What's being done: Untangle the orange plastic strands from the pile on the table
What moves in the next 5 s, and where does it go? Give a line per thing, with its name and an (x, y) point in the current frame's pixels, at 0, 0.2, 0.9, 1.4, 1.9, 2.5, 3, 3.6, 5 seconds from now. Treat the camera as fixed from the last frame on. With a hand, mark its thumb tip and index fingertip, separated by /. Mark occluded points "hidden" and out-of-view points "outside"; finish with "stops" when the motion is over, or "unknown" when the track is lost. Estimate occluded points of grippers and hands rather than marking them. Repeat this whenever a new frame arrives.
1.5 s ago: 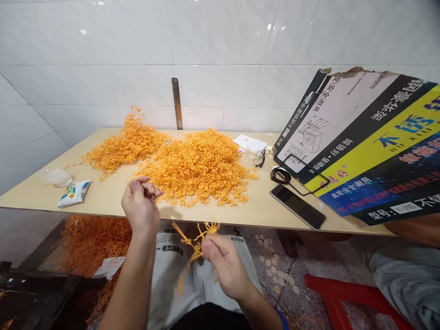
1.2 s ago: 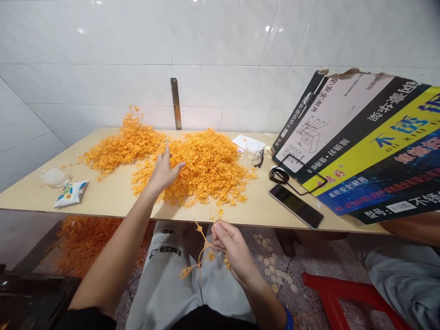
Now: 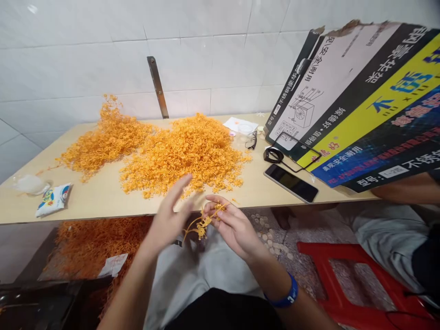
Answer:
orange plastic branched sprig: (206, 220) (211, 221) (191, 244) (192, 237) (108, 225) (172, 226) (212, 220) (223, 236) (223, 216)
left hand: (192, 197)/(191, 175) (221, 236)/(204, 199) (189, 232)/(192, 243) (188, 228)/(191, 237) (104, 213)/(110, 219) (155, 217)/(162, 220) (200, 210)/(210, 210) (153, 140)/(134, 126) (170, 159)/(170, 155)
right hand: (215, 212)/(208, 199) (214, 212)/(207, 206) (194, 262)/(203, 268) (194, 250)/(199, 256) (205, 269)/(219, 282) (230, 171)/(221, 164) (202, 229)/(191, 222) (224, 212)/(223, 232) (218, 209)/(211, 209)

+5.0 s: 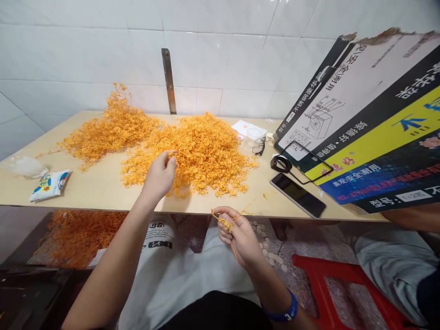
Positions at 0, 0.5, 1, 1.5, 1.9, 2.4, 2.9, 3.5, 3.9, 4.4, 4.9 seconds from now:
orange plastic branched sprig: (226, 224) (214, 216) (228, 231) (229, 223) (213, 223) (172, 257) hidden hidden hidden hidden hidden
left hand: (176, 157)/(176, 153) (218, 226)/(206, 191) (126, 147)/(143, 152) (174, 192)/(181, 191) (209, 231)/(213, 232) (159, 285)/(153, 299) (100, 248)/(106, 251) (133, 134)/(134, 122) (140, 141)/(136, 129) (136, 139)/(141, 138) (137, 137)/(136, 132)
right hand: (222, 215)/(214, 214) (213, 208)/(213, 204) (212, 229)/(209, 245) (240, 206)/(223, 197) (226, 204)/(212, 196) (186, 239)/(176, 221) (158, 203)/(148, 198) (144, 134)/(148, 132) (140, 112)/(142, 113) (156, 139)/(156, 136) (157, 115)/(156, 116)

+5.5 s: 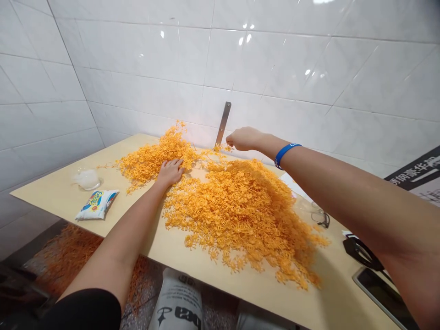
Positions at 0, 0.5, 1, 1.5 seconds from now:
left hand: (183, 167)/(183, 160) (184, 169)/(185, 161) (184, 169)/(184, 161) (196, 167)/(197, 161)
right hand: (236, 146)/(230, 147) (229, 156)/(220, 155) (198, 170)/(202, 163) (199, 171)/(200, 166)

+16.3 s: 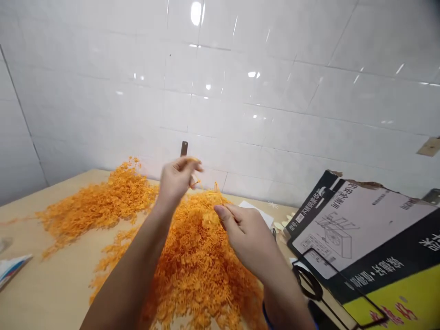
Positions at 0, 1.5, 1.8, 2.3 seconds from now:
tangled bunch of orange plastic strands: (214, 209) (223, 190) (222, 187) (217, 193)
left hand: (189, 159)/(192, 162) (224, 193)/(224, 187) (224, 185)/(226, 185) (219, 186)/(215, 196)
right hand: (219, 207)/(239, 233) (230, 180)/(230, 205) (223, 184)/(227, 203) (223, 187)/(230, 212)

